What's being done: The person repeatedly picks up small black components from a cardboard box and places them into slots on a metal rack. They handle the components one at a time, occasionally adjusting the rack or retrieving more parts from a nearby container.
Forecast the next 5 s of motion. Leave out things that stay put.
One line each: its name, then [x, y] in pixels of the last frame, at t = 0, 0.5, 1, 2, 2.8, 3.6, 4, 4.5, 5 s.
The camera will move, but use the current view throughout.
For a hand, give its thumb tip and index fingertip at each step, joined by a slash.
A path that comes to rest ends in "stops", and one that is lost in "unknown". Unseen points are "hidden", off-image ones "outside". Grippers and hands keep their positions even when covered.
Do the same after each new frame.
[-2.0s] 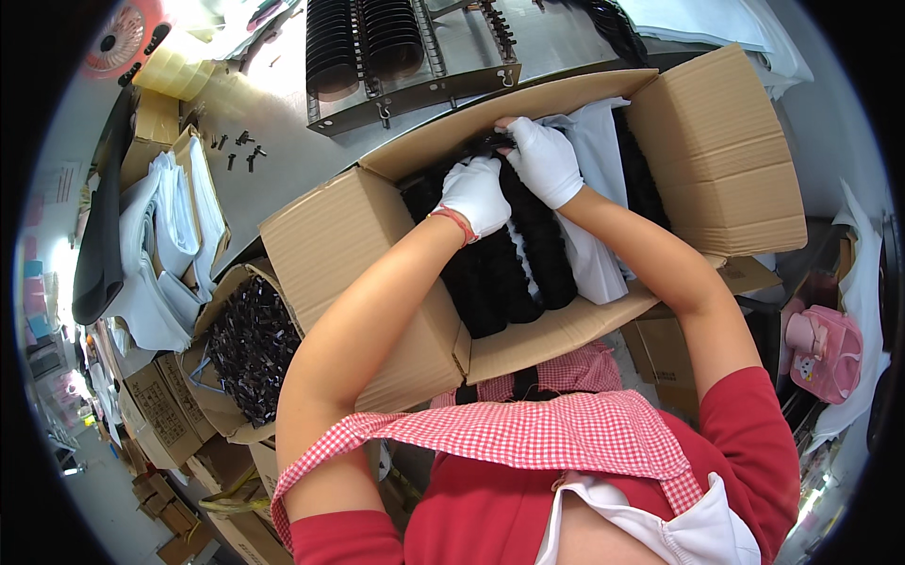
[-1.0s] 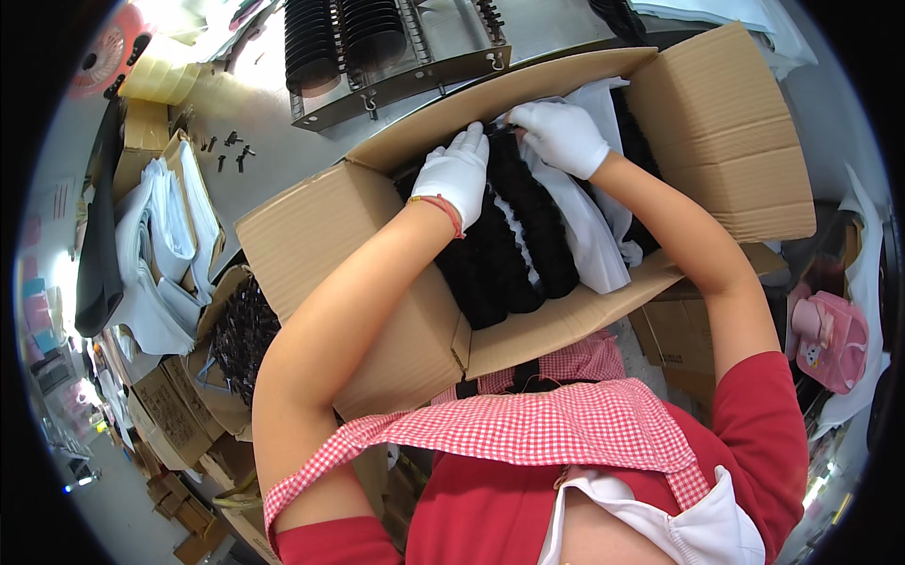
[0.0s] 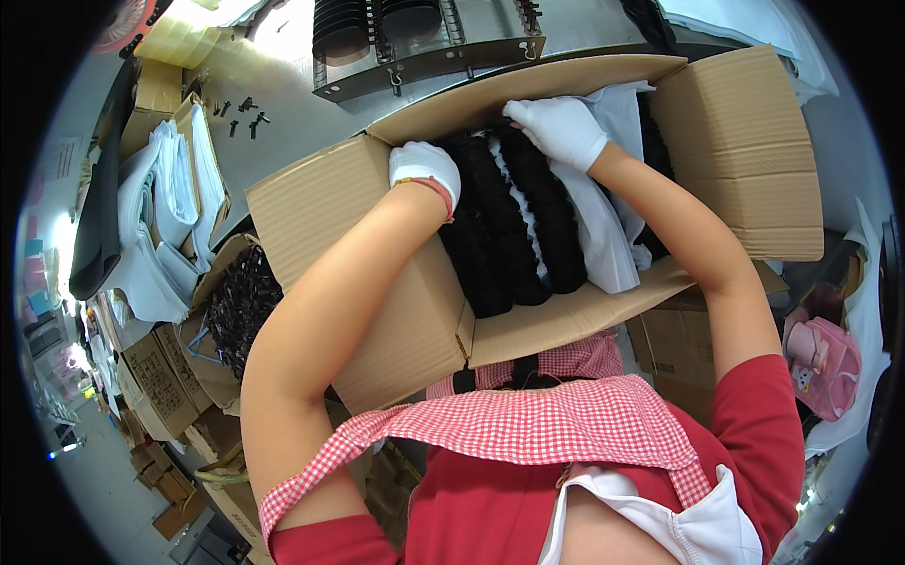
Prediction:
white liner sheet: hidden hidden hidden [734, 29] [710, 11] [712, 101] [575, 195] [554, 189] [596, 162]
left hand: [432, 187]/[427, 171] [449, 185]/[431, 150] [447, 200]/[428, 164] [484, 178]/[484, 135] [494, 160]/[516, 131] [542, 208]/[505, 131] [470, 230]/[444, 170] [569, 260]/[565, 198] [614, 225]/[604, 171]
right hand: [520, 123]/[518, 118] [459, 134]/[452, 123] [444, 146]/[442, 144] [573, 114]/[553, 100] [699, 28]/[698, 21] [678, 202]/[636, 210] [613, 197]/[603, 138] [575, 187]/[572, 140] [700, 27]/[689, 4]

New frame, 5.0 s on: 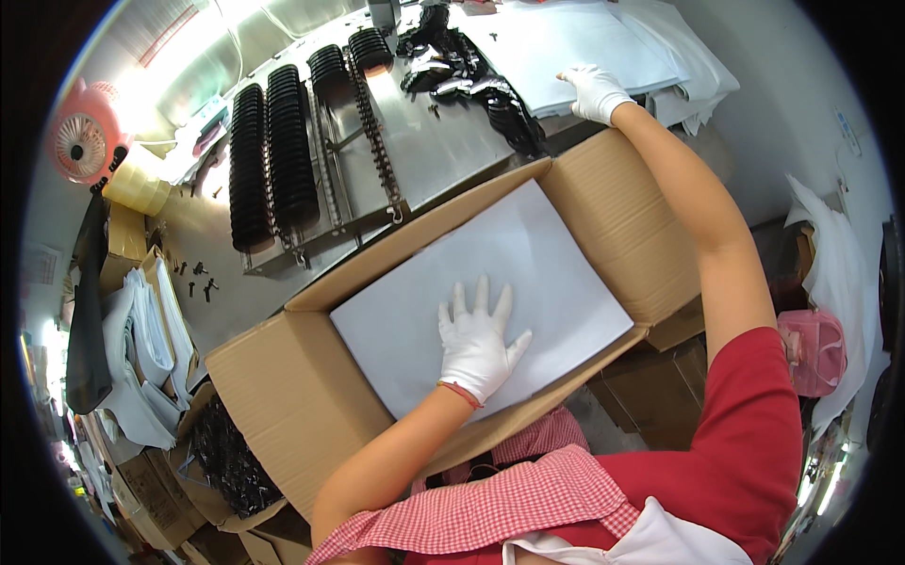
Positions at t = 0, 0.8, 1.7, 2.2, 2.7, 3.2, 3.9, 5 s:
white liner sheet: [484, 290] [486, 384] [486, 384] [486, 384] hidden hidden hidden hidden
white liner sheet: [580, 54] [554, 51] [430, 275] [449, 286] [442, 300] [472, 329] [447, 297] [435, 309]
left hand: [518, 337]/[498, 291] [491, 334]/[462, 287] [363, 312]/[350, 288] [319, 277]/[272, 258] [365, 272]/[361, 246] [351, 285]/[347, 278] [469, 399]/[466, 344] [319, 249]/[316, 237]
right hand: [576, 103]/[562, 82] [568, 10]/[571, 10] [506, 253]/[496, 193] [522, 142]/[536, 97] [460, 194]/[462, 169] [512, 200]/[514, 186] [521, 324]/[505, 274] [495, 144]/[488, 116]

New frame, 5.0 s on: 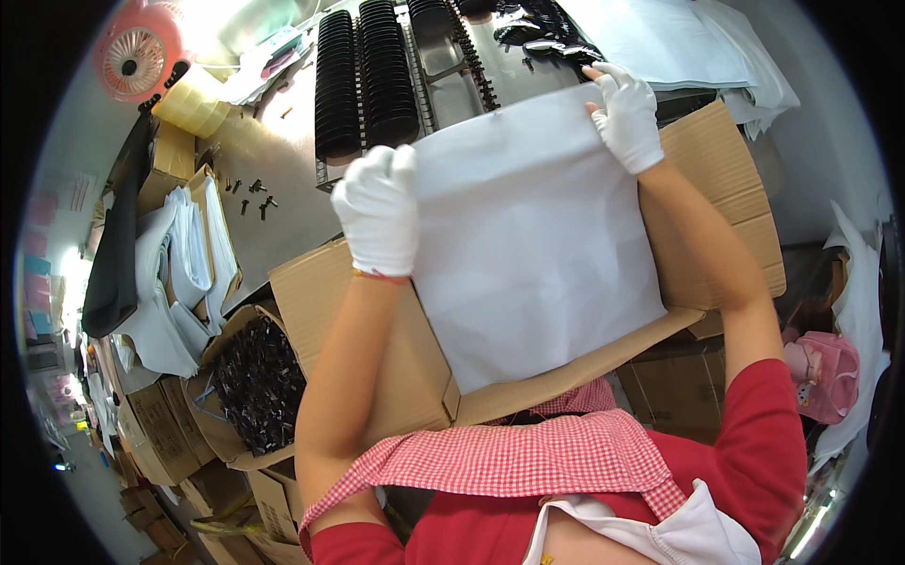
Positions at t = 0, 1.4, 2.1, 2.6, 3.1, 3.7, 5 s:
white liner sheet: [530, 240] [524, 274] [489, 271] stops
small stack of black lenses: hidden [378, 120] [378, 120] [366, 107] [363, 223] hidden hidden
left hand: [406, 170]/[406, 157] [419, 224]/[402, 220] [346, 171]/[330, 156] [361, 173]/[339, 156] [377, 169]/[374, 170] [450, 173]/[448, 163] [454, 169]/[456, 163]
right hand: [585, 102]/[583, 75] [517, 182]/[536, 160] [394, 135]/[389, 94] [400, 128]/[367, 107] [406, 142]/[393, 99] [393, 102]/[370, 66] [373, 68]/[373, 36]

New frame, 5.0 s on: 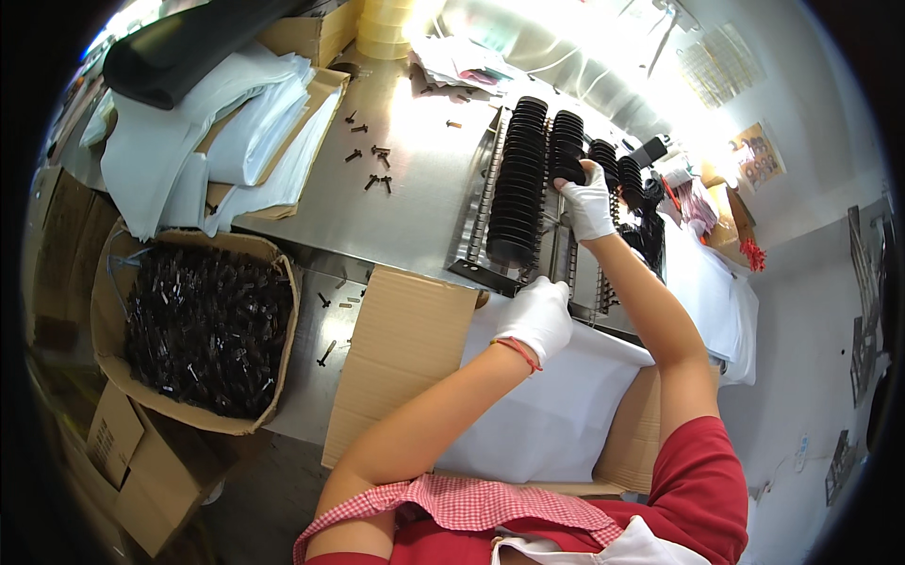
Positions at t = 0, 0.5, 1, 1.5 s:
small stack of black lenses: hidden hidden [567, 274] [567, 307]
left hand: [555, 309]/[553, 304] [552, 308]/[552, 297] [589, 279]/[577, 271] [553, 311]/[553, 306]
right hand: [552, 178]/[571, 156] [562, 166]/[549, 137] [588, 179]/[587, 160] [548, 152]/[552, 123]

